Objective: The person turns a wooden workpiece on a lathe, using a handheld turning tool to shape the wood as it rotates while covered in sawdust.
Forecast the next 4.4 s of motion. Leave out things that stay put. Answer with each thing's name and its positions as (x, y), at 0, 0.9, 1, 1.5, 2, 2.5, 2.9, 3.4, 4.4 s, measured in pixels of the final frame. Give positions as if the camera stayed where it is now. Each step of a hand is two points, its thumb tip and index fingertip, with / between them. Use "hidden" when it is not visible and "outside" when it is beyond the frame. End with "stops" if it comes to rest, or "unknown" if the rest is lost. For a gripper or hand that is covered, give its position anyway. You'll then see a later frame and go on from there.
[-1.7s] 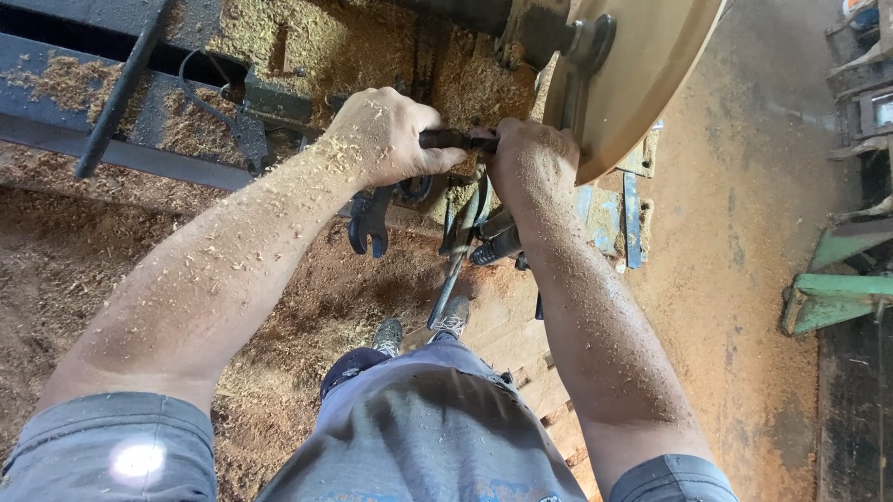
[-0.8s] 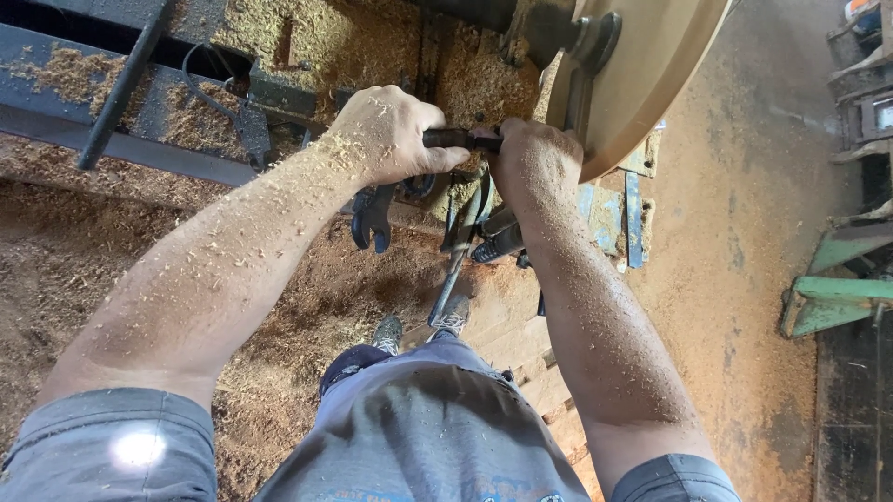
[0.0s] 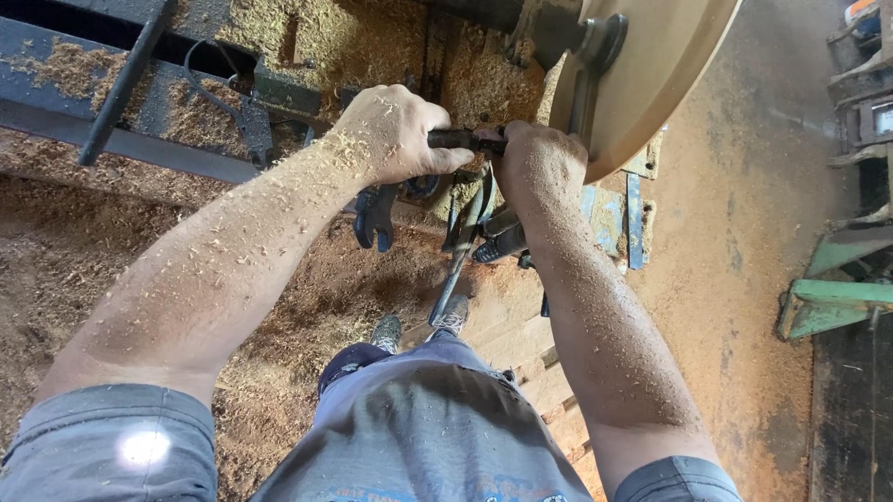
dark round-shafted turning chisel: (481, 141) (483, 143) (484, 142) (485, 145) (486, 141) (488, 136) (489, 136) (492, 132) (493, 127)
left hand: (472, 156)/(424, 147) (473, 161)/(424, 152) (465, 163)/(433, 154) (467, 159)/(437, 149) (468, 155)/(436, 145) (468, 151)/(436, 143) (470, 153)/(438, 142) (474, 150)/(443, 139) (476, 145)/(443, 134)
right hand: (512, 146)/(509, 150) (502, 151)/(509, 152) (497, 146)/(512, 149) (497, 139)/(513, 149) (494, 142)/(512, 145) (495, 142)/(514, 142) (499, 134)/(517, 140) (498, 121)/(517, 132) (501, 117)/(518, 126)

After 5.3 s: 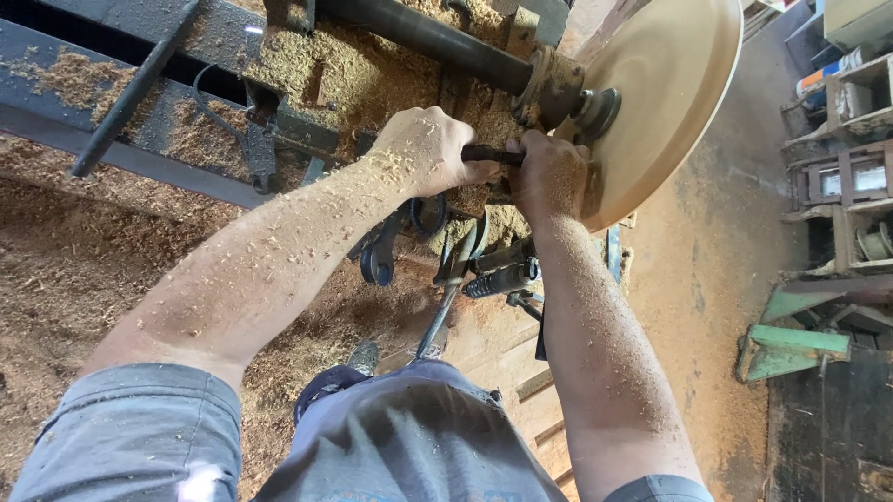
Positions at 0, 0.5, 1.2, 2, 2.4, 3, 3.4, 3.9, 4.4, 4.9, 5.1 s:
dark round-shafted turning chisel: (502, 156) (500, 161) (520, 163) (515, 156) (575, 178) (661, 415) (783, 302) (689, 222) (685, 246) stops
flat steel scraper tool: (614, 255) (614, 255) (614, 255) (614, 255) (614, 255) (614, 255) (614, 255) (614, 255) (614, 255) (630, 262) (646, 271)
left hand: (493, 172)/(460, 157) (490, 172)/(461, 157) (496, 171)/(462, 157) (496, 167)/(461, 156) (481, 186)/(444, 197) (526, 432)/(529, 365) (576, 409)/(575, 376) (509, 405)/(503, 385) (518, 390)/(513, 374) (558, 380)/(551, 365) (554, 377)/(548, 362)
right hand: (508, 144)/(523, 155) (511, 148)/(523, 153) (512, 137)/(523, 148) (511, 135)/(524, 144) (496, 158)/(504, 165) (558, 409)/(562, 408) (593, 315)/(586, 328) (566, 226)/(563, 242) (609, 271)/(619, 273) (618, 291)/(628, 297) (641, 285)/(634, 295)

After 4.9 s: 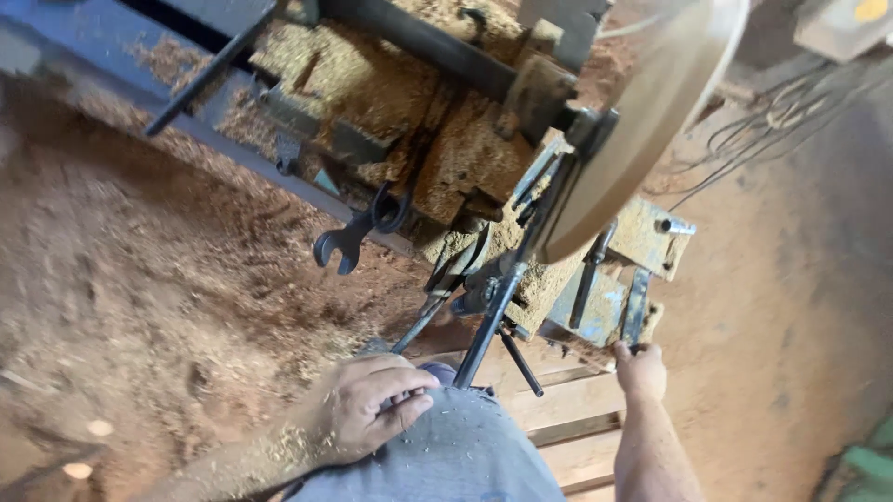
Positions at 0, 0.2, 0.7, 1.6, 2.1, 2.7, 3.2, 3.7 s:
flat steel scraper tool: (635, 310) (647, 322) (758, 459) (453, 263) (499, 240) (510, 244) stops
left hand: (428, 401)/(435, 384) (424, 396)/(434, 381) (465, 387)/(480, 386) (449, 278)/(448, 275) (485, 255)/(483, 235) (499, 253)/(487, 241) (507, 271)/(490, 248) (507, 275)/(487, 246)
right hand: (620, 341)/(635, 351) (647, 340)/(638, 349) (688, 454)/(690, 450) (481, 269)/(466, 224) (497, 249)/(513, 234) (503, 254)/(521, 241) (502, 257)/(526, 236) (507, 250)/(526, 237)

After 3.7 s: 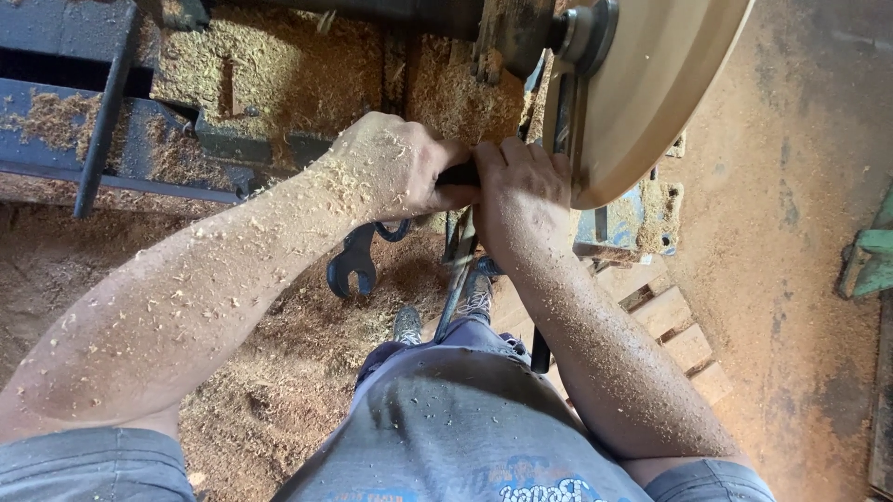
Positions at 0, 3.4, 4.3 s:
left hand: (475, 209)/(444, 185) (431, 130)/(422, 135) (429, 63)/(399, 66)
right hand: (467, 181)/(481, 160) (494, 163)/(509, 121) (553, 225)/(522, 128)

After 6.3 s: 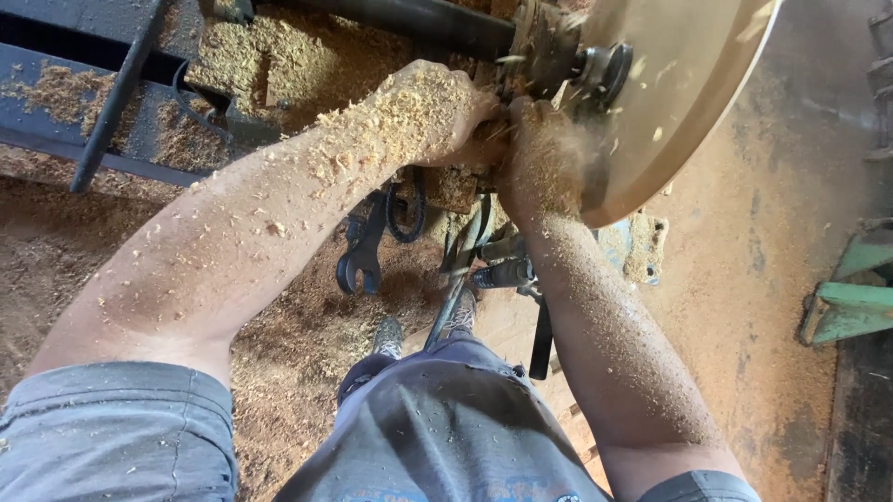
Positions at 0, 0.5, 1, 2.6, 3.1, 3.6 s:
flat steel scraper tool: (493, 128) hidden hidden (466, 146) (471, 140) (472, 139)
left hand: (467, 119)/(454, 134) (432, 110)/(433, 119) (460, 122)/(453, 132) (487, 173)/(440, 142) (465, 171)/(441, 148) (450, 159)/(440, 140)
right hand: (542, 143)/(534, 110) (528, 166)/(500, 128) (502, 159)/(494, 179) (496, 156)/(492, 113) (479, 184)/(502, 153) (511, 186)/(516, 173)

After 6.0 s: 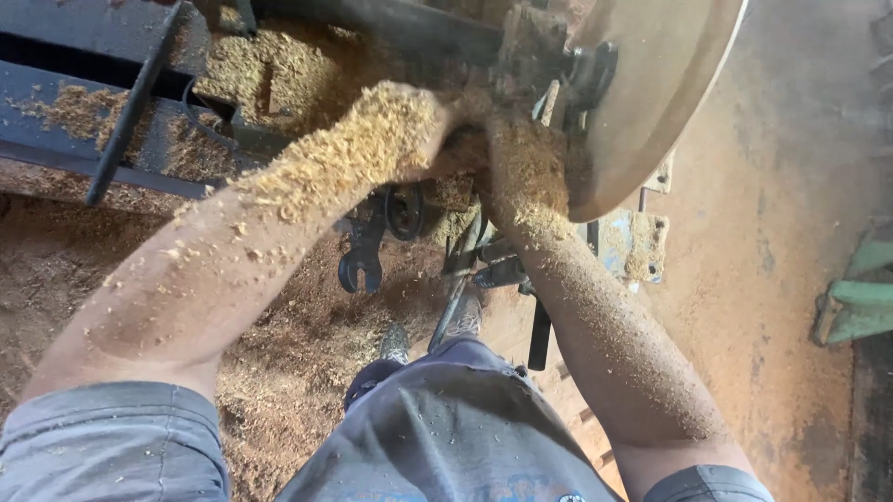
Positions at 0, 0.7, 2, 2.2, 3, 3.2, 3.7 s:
left hand: (430, 135)/(436, 142) (483, 155)/(441, 126) (419, 107)/(429, 116) (436, 154)/(436, 158) (495, 142)/(472, 125) (497, 145)/(474, 131) (492, 137)/(487, 109)
right hand: (515, 149)/(509, 152) (489, 148)/(485, 116) (567, 146)/(515, 143) (503, 124)/(509, 85) (524, 162)/(502, 112) (518, 154)/(504, 110) (541, 109)/(538, 88)

